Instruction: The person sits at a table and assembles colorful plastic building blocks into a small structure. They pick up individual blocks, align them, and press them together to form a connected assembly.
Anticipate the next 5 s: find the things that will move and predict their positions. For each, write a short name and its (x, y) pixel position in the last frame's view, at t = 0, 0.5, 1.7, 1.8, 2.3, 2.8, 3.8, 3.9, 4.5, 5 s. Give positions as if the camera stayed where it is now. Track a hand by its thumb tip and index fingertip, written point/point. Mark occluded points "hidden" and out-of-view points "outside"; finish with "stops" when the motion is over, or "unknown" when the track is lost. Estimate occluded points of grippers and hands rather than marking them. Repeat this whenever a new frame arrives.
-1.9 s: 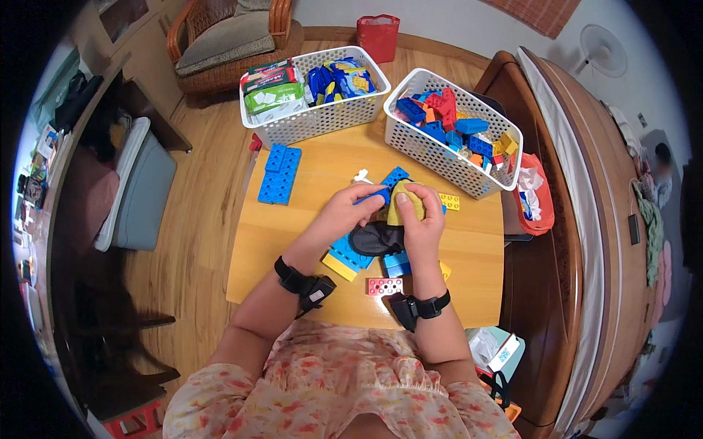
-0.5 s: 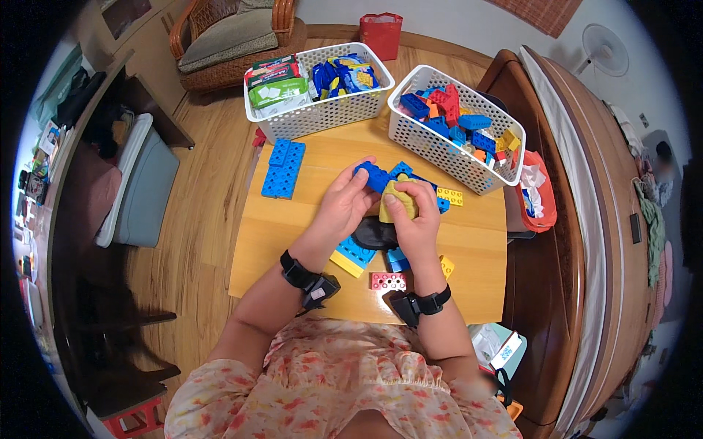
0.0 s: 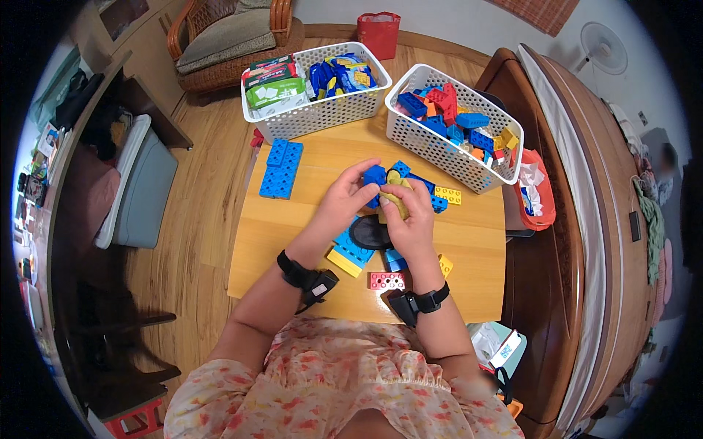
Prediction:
yellow and dark gray cloth: (388, 211) (390, 212) (383, 208) (382, 206) (380, 210) (372, 209) (384, 212) (385, 212) (395, 209) (389, 203)
dark blue brick: (375, 182) (378, 184) (370, 186) (370, 186) (363, 181) (368, 181) (363, 175) (367, 175) (375, 180) (460, 124)
left hand: (375, 186)/(375, 158) (380, 191)/(380, 167) (363, 171)/(379, 173) (362, 173)/(378, 174) (354, 166)/(368, 164) (357, 167)/(368, 165) (351, 165)/(362, 156) (355, 167)/(363, 156) (375, 194)/(374, 168) (465, 134)/(458, 110)
right hand: (387, 201)/(388, 189) (387, 198)/(391, 191) (383, 203)/(380, 192) (383, 203)/(380, 192) (382, 205)/(381, 195) (369, 213)/(366, 202) (385, 197)/(388, 186) (387, 196)/(391, 186) (400, 189)/(404, 182) (390, 187)/(394, 180)

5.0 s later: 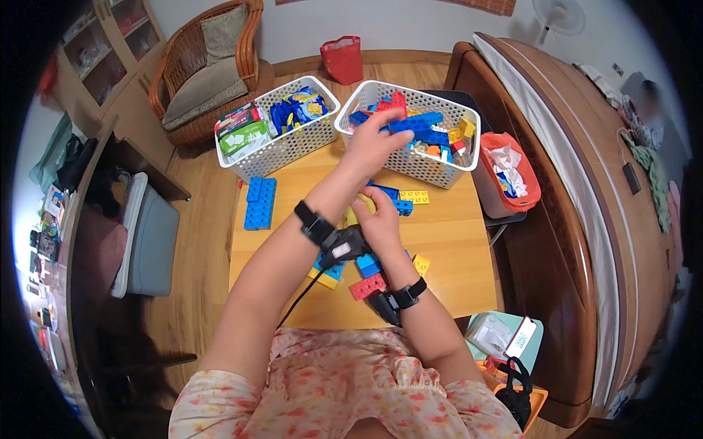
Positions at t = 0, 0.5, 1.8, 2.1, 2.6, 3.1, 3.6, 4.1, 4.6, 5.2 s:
yellow and dark gray cloth: (358, 215) (358, 218) (345, 224) (366, 214) (363, 219) (369, 211) (374, 209) (360, 210) (366, 215) (359, 216)
dark blue brick: (409, 126) (431, 140) stops
white post-shaped block piece: hidden (336, 195) (330, 182) (357, 201) (348, 201) (348, 213) (354, 218) (351, 208) (340, 191) (337, 191)
left hand: (408, 134)/(401, 115) (333, 198)/(335, 177) (326, 195)/(339, 190) (350, 213)/(354, 211) (339, 211)/(349, 216) (340, 218)/(347, 225) (343, 222)/(354, 237) (348, 217)/(354, 224) (336, 205)/(341, 200) (334, 202)/(342, 187)
right hand: (355, 200)/(359, 193) (367, 192)/(370, 186) (346, 215)/(345, 205) (372, 194)/(374, 185) (362, 204)/(362, 199) (379, 191)/(382, 181) (403, 180)/(392, 168) (356, 202)/(360, 183) (370, 194)/(378, 180) (354, 206)/(360, 189)

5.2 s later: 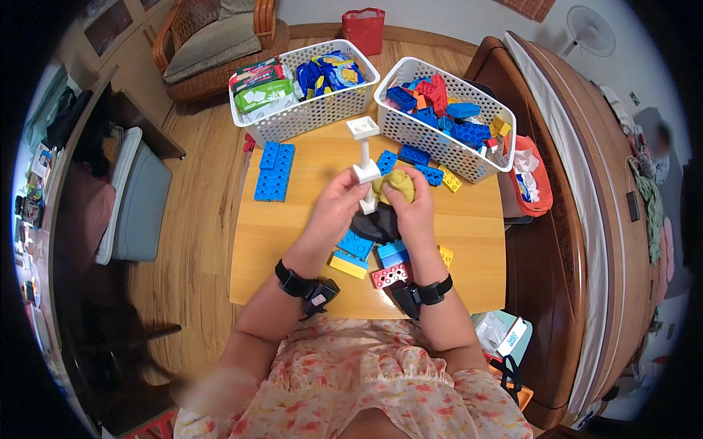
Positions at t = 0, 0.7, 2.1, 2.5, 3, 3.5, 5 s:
yellow and dark gray cloth: (387, 200) (385, 200) (397, 197) (393, 198) (396, 194) (401, 193) (407, 192)
white post-shaped block piece: (366, 170) (358, 171) (387, 186) (381, 179) (385, 185) (384, 183) (368, 168)
left hand: (363, 182)/(371, 166) (364, 182)/(363, 171) (377, 204)/(373, 197) (373, 193)/(370, 192) (371, 193)/(377, 208) (379, 200)/(381, 209) (359, 180)/(371, 178)
right hand: (383, 189)/(391, 171) (386, 192)/(392, 176) (402, 178)/(408, 164) (391, 182)/(402, 162) (386, 191)/(399, 159) (392, 182)/(408, 165) (454, 169)/(429, 154)

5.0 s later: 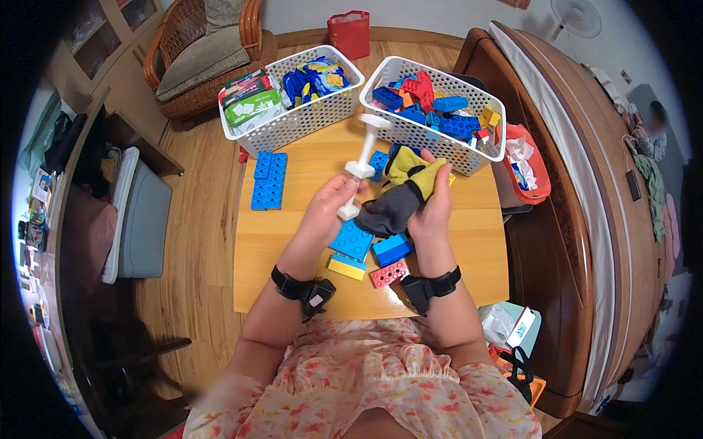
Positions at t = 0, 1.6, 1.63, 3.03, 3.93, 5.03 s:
yellow and dark gray cloth: (401, 190) (400, 189) (400, 190) (384, 188) (393, 190) (397, 190)
white post-shaped block piece: (360, 169) (436, 98) stops
light blue brick: (378, 165) (378, 165) (378, 165) (368, 194) stops
left hand: (351, 181)/(364, 179) (387, 119)/(387, 106) (383, 127)/(383, 115) (370, 183)/(372, 174) (353, 174)/(367, 171) (378, 188)/(385, 181)
right hand: (445, 164)/(420, 151) (401, 167)/(402, 163) (402, 169)/(403, 165) (380, 184)/(384, 162) (388, 187)/(392, 171) (391, 184)/(395, 170)

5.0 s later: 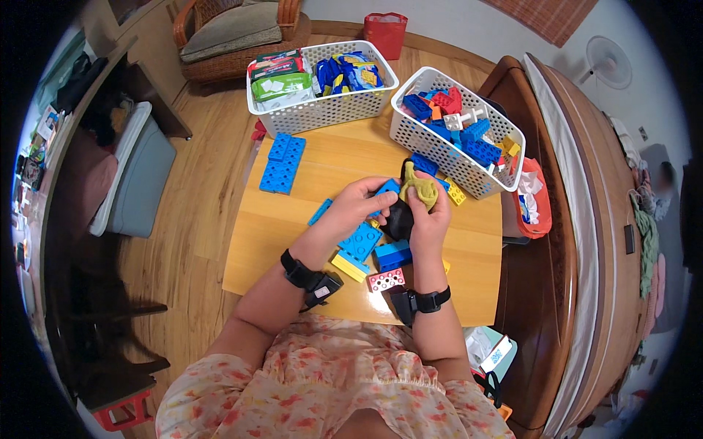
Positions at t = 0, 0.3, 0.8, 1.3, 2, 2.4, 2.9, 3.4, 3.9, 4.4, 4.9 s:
yellow and dark gray cloth: (411, 200) (409, 202) (393, 202) (403, 202) (407, 204) (393, 204) (396, 203) (388, 204) (380, 211) (407, 203) (399, 202)
light blue brick: (383, 196) (375, 187) (362, 168) (376, 174) (382, 189) (367, 179) (375, 187) (372, 197) (359, 184) (380, 198) (372, 185)
left hand: (394, 193)/(400, 188) (370, 170)/(390, 186) (347, 158)/(360, 157) (373, 173)/(368, 157) (383, 184)/(389, 174) (359, 163)/(373, 162) (368, 167)/(389, 173) (364, 166)/(380, 175) (355, 159)/(371, 162) (387, 185)/(385, 179) (363, 168)/(382, 173)
right hand: (407, 192)/(412, 179) (402, 194)/(409, 180) (382, 205)/(388, 185) (396, 196)/(404, 183) (401, 197)/(408, 183) (386, 202)/(390, 188) (388, 203)/(390, 188) (384, 207)/(385, 189) (377, 215)/(374, 202) (396, 195)/(403, 183) (396, 196)/(403, 176)

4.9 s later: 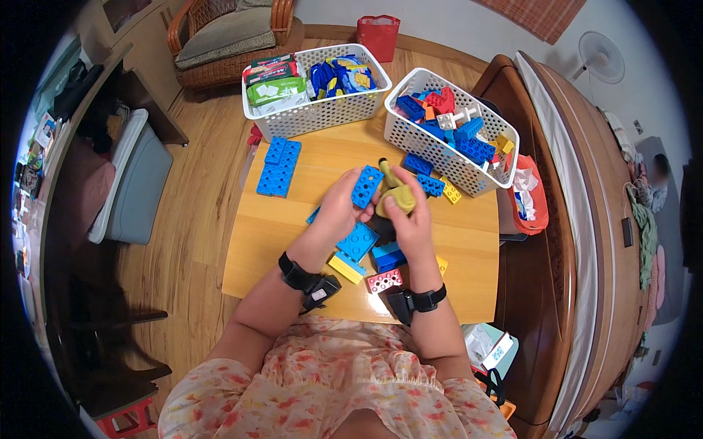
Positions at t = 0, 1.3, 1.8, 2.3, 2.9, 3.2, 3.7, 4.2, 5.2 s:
yellow and dark gray cloth: (394, 202) (411, 200) (416, 204) (414, 203) (408, 199) (396, 200) (406, 196) (397, 204) (394, 206)
light blue brick: (367, 187) (413, 91) stops
flat yellow block: (450, 190) (450, 190) (450, 190) (392, 165) (392, 185) (367, 184) (386, 193) (374, 191) (381, 198)
dark blue brick: (417, 165) hidden (391, 175) (376, 176) (355, 177) stops
left hand: (358, 169)/(377, 174) (421, 183)/(433, 171) (439, 205)/(451, 191) (395, 171)/(395, 160) (385, 174)/(396, 182) (363, 166)/(380, 173) (400, 196)/(403, 192) (369, 166)/(382, 181) (384, 185)/(393, 184)
right hand: (391, 196)/(397, 176) (409, 189)/(416, 179) (410, 193)/(417, 183) (420, 188)/(430, 178) (410, 183)/(422, 171) (399, 197)/(412, 177) (404, 184)/(422, 168) (393, 192)/(399, 185) (395, 195)/(402, 188)

